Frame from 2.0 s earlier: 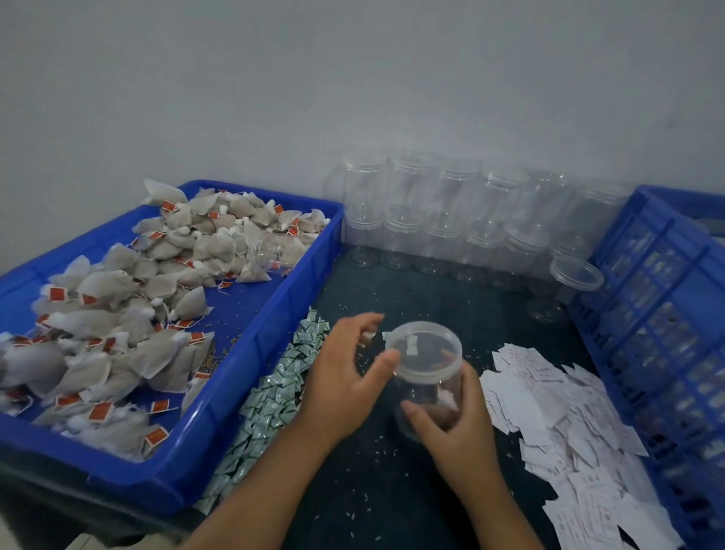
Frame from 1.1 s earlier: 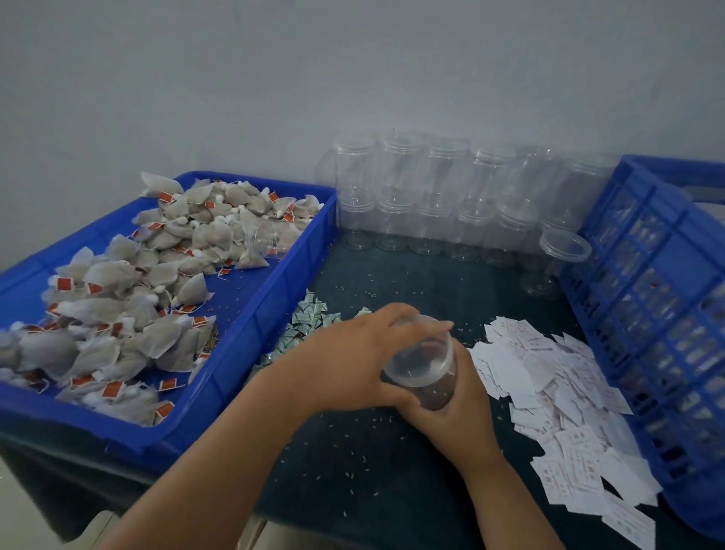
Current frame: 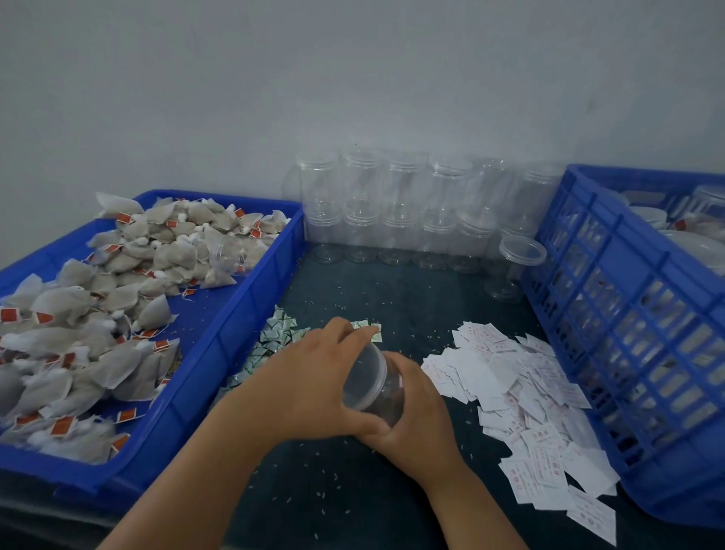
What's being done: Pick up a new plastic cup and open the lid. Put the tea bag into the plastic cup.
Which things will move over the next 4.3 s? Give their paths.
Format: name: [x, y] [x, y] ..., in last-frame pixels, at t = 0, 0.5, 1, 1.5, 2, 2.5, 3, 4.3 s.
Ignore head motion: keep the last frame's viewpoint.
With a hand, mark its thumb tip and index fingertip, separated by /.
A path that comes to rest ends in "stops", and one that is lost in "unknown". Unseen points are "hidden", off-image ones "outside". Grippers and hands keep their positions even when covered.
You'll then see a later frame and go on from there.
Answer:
clear plastic cup: [385, 391] [413, 358] [389, 369] [382, 372] [381, 372] [380, 369] [385, 370] [389, 364]
clear round plastic lid: [362, 376] [322, 332] [333, 402] stops
bunch of tea bags: hidden hidden hidden [64, 340] [166, 341] [168, 313] [189, 268] [363, 309]
left hand: [391, 423]/[385, 323] [326, 297]/[332, 314] [339, 350]/[324, 326] [98, 317]/[51, 311] [182, 369]/[174, 327] [158, 321]/[156, 325] [170, 247]/[168, 242] [373, 305]/[368, 292]
right hand: [349, 418]/[379, 358] [381, 379]/[439, 336] [353, 407]/[402, 343] [351, 415]/[389, 351] [347, 415]/[382, 356] [351, 412]/[387, 352] [347, 407]/[392, 345] [359, 393]/[395, 343]

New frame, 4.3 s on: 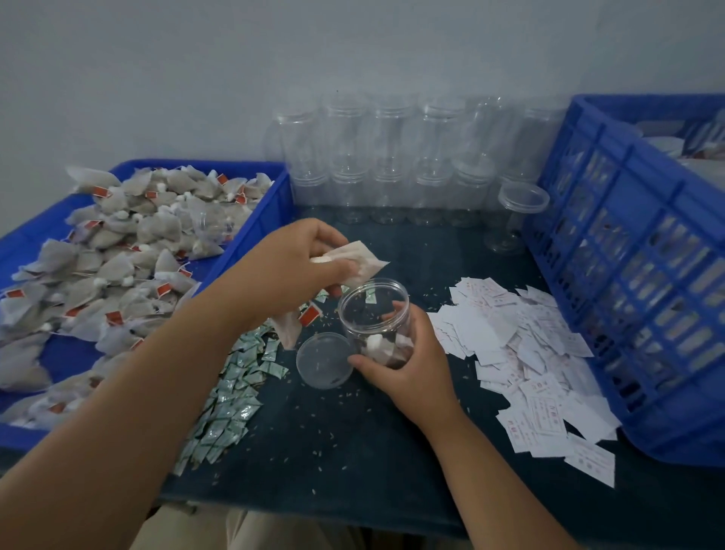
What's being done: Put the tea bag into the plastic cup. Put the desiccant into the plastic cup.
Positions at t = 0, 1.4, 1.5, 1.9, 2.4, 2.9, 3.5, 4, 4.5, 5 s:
bunch of tea bags: [346, 266] [393, 341] [391, 339] [381, 341] [382, 340] [380, 342] [387, 354] [386, 346] [384, 347] [394, 349]
tea bag with red tag: hidden hidden hidden hidden [184, 288] [295, 250] [374, 333] [370, 322] [368, 323] [377, 330]
small green desiccant packet: hidden hidden hidden hidden hidden hidden hidden hidden [281, 314] [376, 314]
left hand: [356, 262]/[351, 249] [380, 307]/[372, 347] [375, 297]/[380, 331] [186, 252]/[191, 258] [190, 291]/[177, 299] [312, 241]/[303, 238] [371, 307]/[374, 340] [281, 334]/[275, 328] [290, 311]/[285, 308] [381, 309]/[383, 302]
right hand: [348, 354]/[385, 301] [351, 357]/[385, 304] [348, 359]/[387, 303] [344, 364]/[381, 305] [346, 364]/[381, 307] [344, 367]/[376, 307] [342, 369]/[373, 310] [348, 361]/[383, 306] [346, 363]/[380, 307] [348, 357]/[389, 299]

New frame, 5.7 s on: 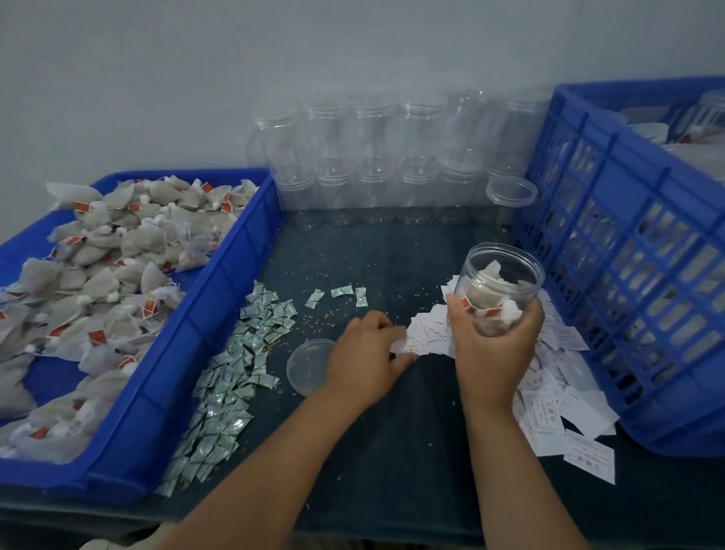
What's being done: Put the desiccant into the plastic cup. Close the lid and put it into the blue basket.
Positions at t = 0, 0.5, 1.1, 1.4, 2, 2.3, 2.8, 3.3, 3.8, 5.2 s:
clear plastic cup: [497, 289] [454, 293] [422, 307] [417, 305] [382, 329] [386, 340] [383, 372] [383, 378] [389, 353] [421, 305]
clear round plastic lid: [312, 366] [312, 366] [312, 366] [312, 366] [324, 288] [372, 315] [379, 331] [376, 332] [378, 319] [418, 268]
bunch of tea bags: [494, 312] [454, 315] [429, 329] [425, 327] [395, 350] [393, 355] [383, 401] [381, 405] [395, 369] [428, 316]
tea bag with red tag: [491, 287] [450, 290] [419, 303] [413, 302] [374, 327] hidden hidden hidden hidden [416, 290]
white paper slip: [406, 345] [399, 328] [380, 406] stops
left hand: [413, 353]/[407, 335] [387, 326]/[389, 327] [409, 294]/[426, 302] [344, 314]/[326, 292] [337, 274]/[329, 267] [414, 341]/[398, 280] [416, 348]/[414, 317] [431, 329]/[403, 344] [412, 326]/[403, 302] [385, 309]/[394, 337]
right hand: [452, 293]/[508, 281] [416, 310]/[468, 277] [383, 331]/[428, 281] [383, 336]/[427, 284] [358, 369]/[383, 303] [354, 368]/[376, 314] [366, 380]/[367, 335] [361, 390]/[364, 346] [350, 383]/[365, 320] [394, 319]/[439, 280]

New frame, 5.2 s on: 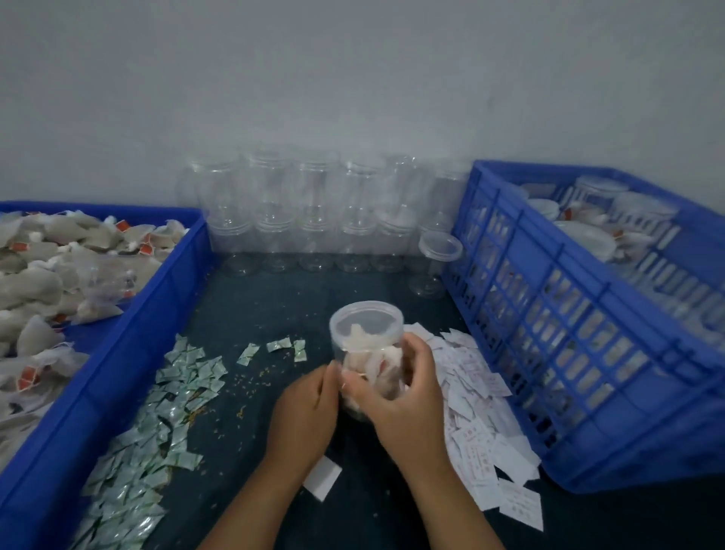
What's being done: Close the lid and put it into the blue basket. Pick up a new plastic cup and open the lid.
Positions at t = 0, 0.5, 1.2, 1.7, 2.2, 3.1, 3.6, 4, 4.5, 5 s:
clear plastic cup: [369, 361] [708, 127] [643, 271] [629, 270] [624, 276] [631, 301] [631, 301] [631, 301] [631, 301] hidden
clear round plastic lid: [367, 325] outside [647, 253] [636, 256] [630, 262] [643, 273] [643, 273] [643, 273] [643, 273] hidden
bunch of tea bags: [377, 374] [625, 166] hidden hidden hidden hidden hidden hidden hidden hidden
tea bag with red tag: [365, 347] [693, 127] hidden hidden hidden hidden hidden hidden hidden hidden
clear plastic cup: [434, 266] [434, 266] [434, 266] [434, 266] [434, 266] [434, 266] [428, 265] [359, 335] [342, 384] [362, 394]
clear round plastic lid: [441, 246] [441, 246] [441, 246] [441, 246] [441, 246] [441, 246] [429, 245] [363, 302] [346, 359] [361, 376]
left hand: [332, 364]/[341, 393] [377, 387]/[364, 406] [375, 392]/[357, 410] [373, 389]/[356, 408] [370, 387]/[356, 407] [347, 368]/[330, 391] [353, 373]/[332, 394] [306, 347]/[327, 349] [306, 347]/[327, 340] [390, 377]/[382, 350]
right hand: [343, 380]/[387, 336] [652, 142]/outside [620, 303]/[630, 254] [622, 307]/[621, 241] [629, 307]/[621, 245] [393, 289]/[419, 253] [415, 263]/[433, 246] [343, 330]/[383, 264] [309, 416]/[347, 351] [317, 399]/[332, 365]

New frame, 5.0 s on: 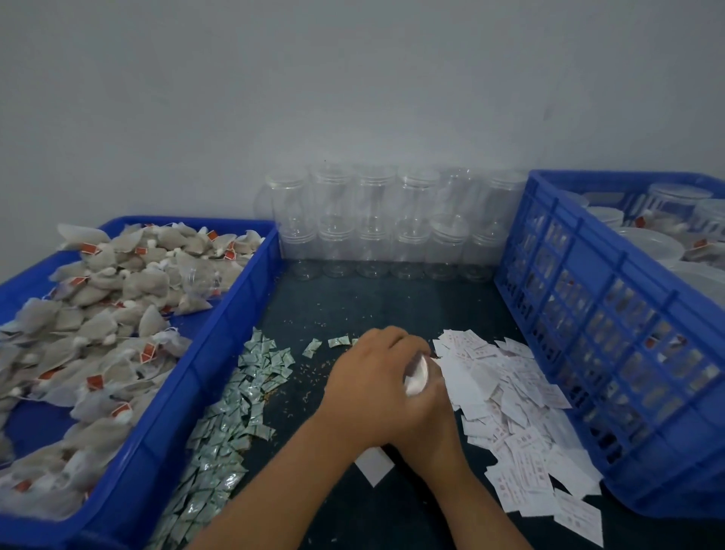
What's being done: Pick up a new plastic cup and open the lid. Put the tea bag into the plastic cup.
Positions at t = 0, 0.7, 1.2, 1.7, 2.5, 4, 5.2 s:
clear plastic cup: [410, 391] [395, 395] [396, 404] [375, 412] [379, 408] [377, 395] [366, 400]
clear round plastic lid: [410, 372] [388, 373] [389, 387] [360, 381] [369, 374] [324, 405] [312, 410]
left hand: [437, 375]/[431, 350] [425, 395]/[368, 339] [411, 409]/[367, 352] [391, 380]/[329, 369] [394, 367]/[362, 360] [326, 389]/[313, 363] [165, 333]/[144, 358]
right hand: [369, 392]/[383, 363] [361, 409]/[378, 357] [358, 414]/[366, 371] [340, 435]/[357, 367] [339, 433]/[355, 380] [356, 428]/[381, 359] [348, 439]/[369, 364]

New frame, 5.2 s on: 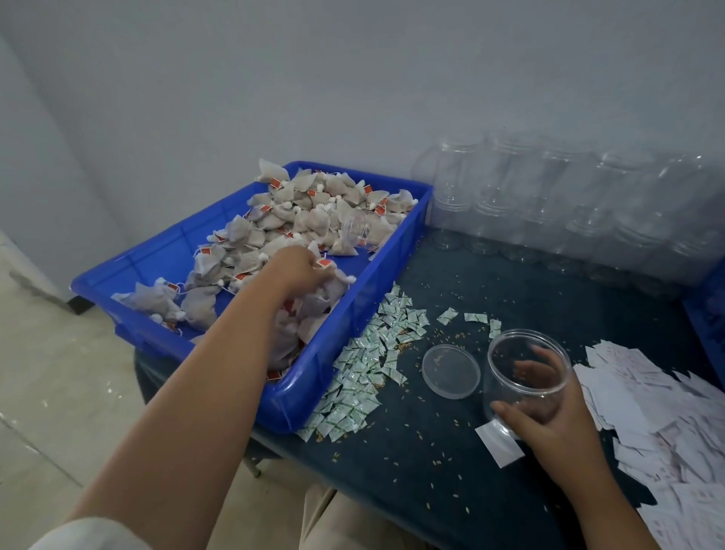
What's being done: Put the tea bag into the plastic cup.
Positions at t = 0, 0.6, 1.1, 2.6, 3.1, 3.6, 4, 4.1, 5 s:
clear plastic cup: [524, 381] [521, 378] [539, 378] [530, 378] stops
bunch of tea bags: [321, 284] [400, 230] [443, 343] [448, 331] [536, 390] [532, 398] [532, 399] stops
tea bag with red tag: hidden hidden hidden hidden hidden [417, 347] [430, 342] [440, 332] [523, 362]
left hand: [331, 266]/[311, 283] [399, 192]/[375, 225] [444, 320]/[424, 335] [451, 324]/[443, 328] [543, 366]/[549, 345] [428, 372]/[409, 351] [440, 318]/[436, 329] [439, 299]/[441, 316] [526, 328]/[532, 317]
right hand: [491, 412]/[525, 348] [490, 418]/[523, 349] [503, 399]/[543, 346] [496, 403]/[537, 347] [495, 397]/[533, 347] [494, 405]/[533, 349] stops

